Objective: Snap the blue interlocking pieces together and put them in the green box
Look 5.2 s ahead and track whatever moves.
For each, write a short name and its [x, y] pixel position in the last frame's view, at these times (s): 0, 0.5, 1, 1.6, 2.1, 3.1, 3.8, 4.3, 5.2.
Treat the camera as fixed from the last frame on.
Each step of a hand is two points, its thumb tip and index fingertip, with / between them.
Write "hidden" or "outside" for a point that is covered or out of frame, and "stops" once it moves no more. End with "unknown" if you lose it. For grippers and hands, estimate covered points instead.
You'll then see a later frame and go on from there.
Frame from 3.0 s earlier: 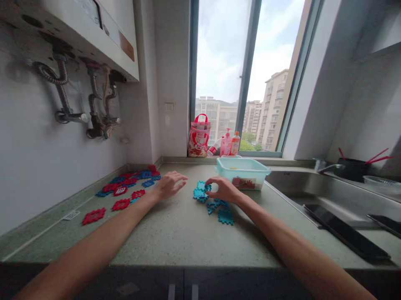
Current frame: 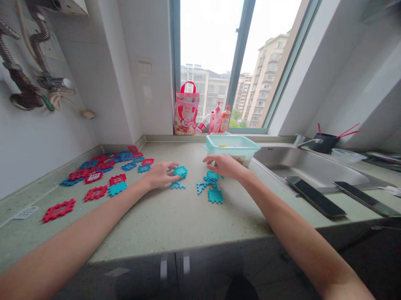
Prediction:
teal square piece with attached triangle: [212, 176] [212, 177] [202, 170] [184, 183] [178, 180] [174, 180] [170, 211] [171, 199] [171, 194]
teal triangle piece: [200, 187] [200, 187] [200, 187] [200, 187] [193, 187] [195, 188] [187, 206] [182, 205] [179, 210]
left hand: [181, 177]/[180, 167] [184, 184]/[183, 169] [184, 182]/[183, 169] [182, 185]/[186, 166] [180, 182]/[181, 165] [176, 171]/[176, 168] [166, 225]/[176, 208] [171, 216]/[178, 203] [167, 211]/[178, 206]
right hand: [208, 167]/[202, 164] [223, 178]/[213, 177] [211, 169]/[207, 165] [197, 178]/[189, 175] [199, 193]/[195, 185] [204, 187]/[199, 185] [193, 207]/[186, 207] [189, 203]/[183, 204] [187, 200]/[184, 199]

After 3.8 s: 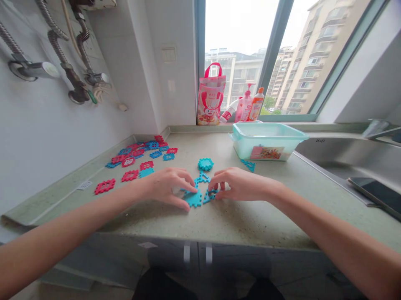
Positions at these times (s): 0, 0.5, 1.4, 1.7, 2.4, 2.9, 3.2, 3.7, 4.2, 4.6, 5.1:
teal square piece with attached triangle: [193, 199] [197, 193] [197, 188] [199, 187] [203, 185] [204, 184] [205, 181] [199, 190] [205, 190] [203, 189] [201, 187]
teal triangle piece: [202, 178] [202, 178] [207, 179] [210, 182] [217, 176] [212, 179] [216, 184] [200, 177] [202, 176] [199, 176] [196, 173]
teal triangle piece: [210, 196] [205, 193] [201, 198] [199, 199] [203, 195] [204, 194] [199, 192] [204, 201] [206, 200] [205, 200] [202, 198]
teal square piece: [243, 190] [243, 190] [243, 190] [243, 190] [243, 190] [243, 190] [243, 190] [228, 185] [223, 189] [221, 186] [224, 189]
left hand: [188, 212]/[198, 196] [193, 204]/[200, 192] [189, 198]/[200, 194] [190, 195]/[199, 193] [186, 189]/[202, 191] [198, 190]/[206, 191] [195, 185]/[203, 188] [194, 207]/[205, 195] [199, 204]/[208, 195] [198, 205]/[207, 196] [196, 202]/[205, 194]
right hand: [216, 198]/[208, 197] [212, 194]/[206, 193] [210, 190]/[207, 189] [212, 184]/[210, 185] [223, 179]/[217, 176] [214, 187]/[215, 188] [216, 183]/[215, 183] [228, 186]/[227, 182] [214, 186]/[219, 184] [223, 193]/[223, 181] [230, 202]/[214, 179]

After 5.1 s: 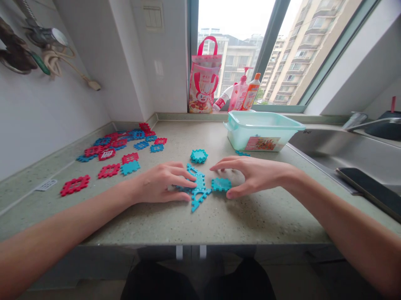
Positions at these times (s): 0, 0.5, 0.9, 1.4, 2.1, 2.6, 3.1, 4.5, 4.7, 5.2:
teal square piece with attached triangle: [196, 183] [189, 181] [191, 181] [192, 180] [179, 179] [181, 174] [197, 176] [196, 178] stops
teal triangle piece: [192, 170] hidden hidden hidden hidden [183, 162] [194, 167] stops
teal triangle piece: [198, 198] [199, 190] [200, 192] [200, 193] [190, 178] [183, 185] [196, 191] stops
teal square piece: [221, 185] [220, 198] [216, 194] [214, 197] [203, 176] [192, 187] [206, 201] stops
teal triangle piece: [242, 153] [242, 153] [242, 153] [242, 153] [224, 166] [226, 171] [213, 181] [220, 172] [219, 173] [220, 186]
left hand: [190, 201]/[200, 191] [193, 197]/[193, 186] [196, 197]/[199, 188] [198, 196]/[199, 189] [187, 199]/[191, 181] [177, 180]/[191, 179] [193, 207]/[206, 189] [191, 197]/[200, 185] [188, 182]/[196, 179] [189, 208]/[203, 187]
right hand: [228, 199]/[210, 174] [221, 202]/[216, 193] [211, 195]/[212, 188] [202, 195]/[207, 191] [233, 168]/[221, 166] [225, 167]/[225, 168] [209, 180]/[213, 176] [226, 163]/[216, 164] [226, 170]/[213, 172] [223, 189]/[219, 184]

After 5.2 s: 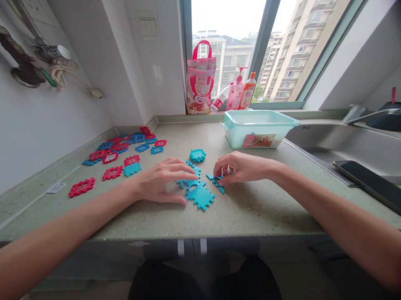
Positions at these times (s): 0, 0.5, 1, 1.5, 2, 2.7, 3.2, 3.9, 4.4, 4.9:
teal square piece with attached triangle: [191, 176] [189, 171] [190, 170] [187, 169] hidden hidden hidden hidden hidden [175, 179]
teal triangle piece: [190, 165] [185, 163] [185, 162] [180, 162] hidden hidden hidden hidden hidden hidden
teal square piece: [202, 197] [200, 194] [199, 191] [198, 189] [198, 187] [198, 186] [197, 185] [196, 184] [195, 184] [200, 181]
teal triangle piece: [216, 182] [215, 190] [215, 190] [213, 189] [208, 187] [207, 186] [206, 185] [207, 189] [204, 187] [213, 183]
left hand: [187, 205]/[200, 184] [194, 202]/[199, 192] [194, 199]/[198, 190] [194, 198]/[197, 188] [197, 196]/[193, 187] [197, 196]/[195, 187] [198, 196]/[195, 186] [197, 194]/[193, 185] [198, 195]/[194, 186] [177, 171]/[184, 170]
right hand: [220, 186]/[216, 181] [215, 191]/[206, 186] [217, 192]/[206, 185] [215, 192]/[209, 184] [209, 194]/[216, 183] [211, 197]/[210, 183] [209, 193]/[206, 182] [209, 200]/[208, 185] [204, 198]/[203, 184] [217, 170]/[209, 166]

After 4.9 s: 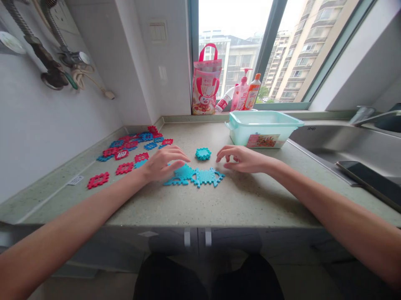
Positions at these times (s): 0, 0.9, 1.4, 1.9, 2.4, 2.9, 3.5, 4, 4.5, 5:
teal square piece with attached triangle: [183, 173] [186, 179] [189, 174] [192, 170] [195, 166] [185, 170] [184, 176] [185, 175] stops
teal triangle piece: hidden hidden hidden hidden [193, 158] [194, 167] [195, 175] [196, 173] [194, 172] [193, 167]
teal triangle piece: [195, 178] hidden hidden hidden hidden [187, 181] hidden hidden hidden [187, 185]
teal square piece: [206, 177] [207, 178] [202, 183] [196, 183] [191, 187] [187, 190] [185, 197] [185, 197] [185, 197] [194, 192]
teal triangle piece: [219, 178] [219, 178] [209, 181] [208, 184] [203, 193] [188, 201] [183, 211] [184, 211] [186, 212] [200, 204]
teal square piece: [203, 152] [227, 163] [219, 172] [219, 178] [220, 195] [204, 205] [199, 222] [200, 220] [203, 218] [217, 203]
teal square piece: hidden [203, 154] [203, 154] [203, 154] [203, 154] [215, 172] [204, 167] [204, 167] [203, 166] [197, 160]
teal square piece: hidden hidden hidden hidden hidden [201, 155] [201, 155] [201, 155] [212, 157] [218, 163]
left hand: [185, 166]/[191, 166] [194, 192]/[203, 179] [201, 190]/[206, 181] [202, 190]/[207, 185] [194, 193]/[207, 195] [195, 177]/[198, 167] [196, 186]/[203, 174] [197, 185]/[202, 173] [193, 183]/[196, 171] [191, 180]/[195, 165]
right hand: [222, 167]/[214, 163] [223, 156]/[222, 158] [221, 180]/[212, 173] [212, 159]/[205, 156] [211, 156]/[209, 155] [217, 168]/[211, 168] [211, 171]/[205, 168] [208, 165]/[202, 161] [214, 161]/[215, 159] [219, 155]/[215, 154]

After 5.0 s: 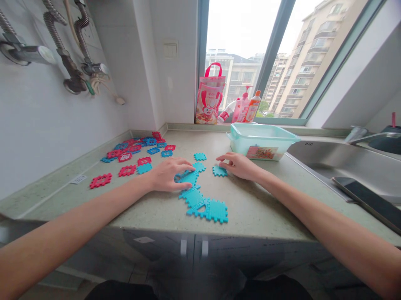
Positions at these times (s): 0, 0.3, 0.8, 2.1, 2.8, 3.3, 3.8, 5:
teal square piece with attached triangle: [187, 178] [187, 181] [188, 180] [179, 176] [181, 172] [189, 162] [192, 151] [182, 147]
teal triangle piece: [194, 174] [197, 176] [198, 176] [189, 172] [190, 169] [196, 160] [200, 145] hidden
teal triangle piece: [187, 192] hidden hidden [175, 185] [179, 173] [181, 166] [188, 159] hidden
teal square piece: [194, 199] [189, 199] [189, 199] [174, 195] [176, 192] [180, 173] [183, 165] [184, 157]
teal triangle piece: [199, 211] [190, 214] [191, 214] [173, 205] [175, 200] [177, 181] [179, 171] [188, 161]
teal square piece: [216, 211] [207, 218] [207, 219] [186, 212] [188, 205] [184, 188] [183, 178] [196, 164]
teal square piece: [199, 167] [203, 170] [205, 169] [198, 168] [199, 166] [204, 159] [209, 145] [197, 151]
teal square piece: [219, 171] [216, 167] [214, 168] [209, 166] [211, 166] [219, 161] [224, 146] [210, 155]
teal square piece: [200, 157] [200, 157] [200, 157] [219, 164] [219, 164] [228, 162] [235, 148] [220, 158]
left hand: [192, 187]/[196, 172] [189, 188]/[203, 172] [192, 189]/[205, 174] [187, 185]/[195, 171] [189, 177]/[195, 162] [186, 161]/[183, 158] [184, 150]/[183, 150] [175, 135]/[182, 146]
right hand: [220, 164]/[216, 163] [219, 171]/[213, 169] [216, 172]/[210, 169] [226, 168]/[224, 168] [222, 166]/[219, 166] [225, 167]/[220, 155] [231, 153]/[226, 137] [221, 161]/[210, 156]

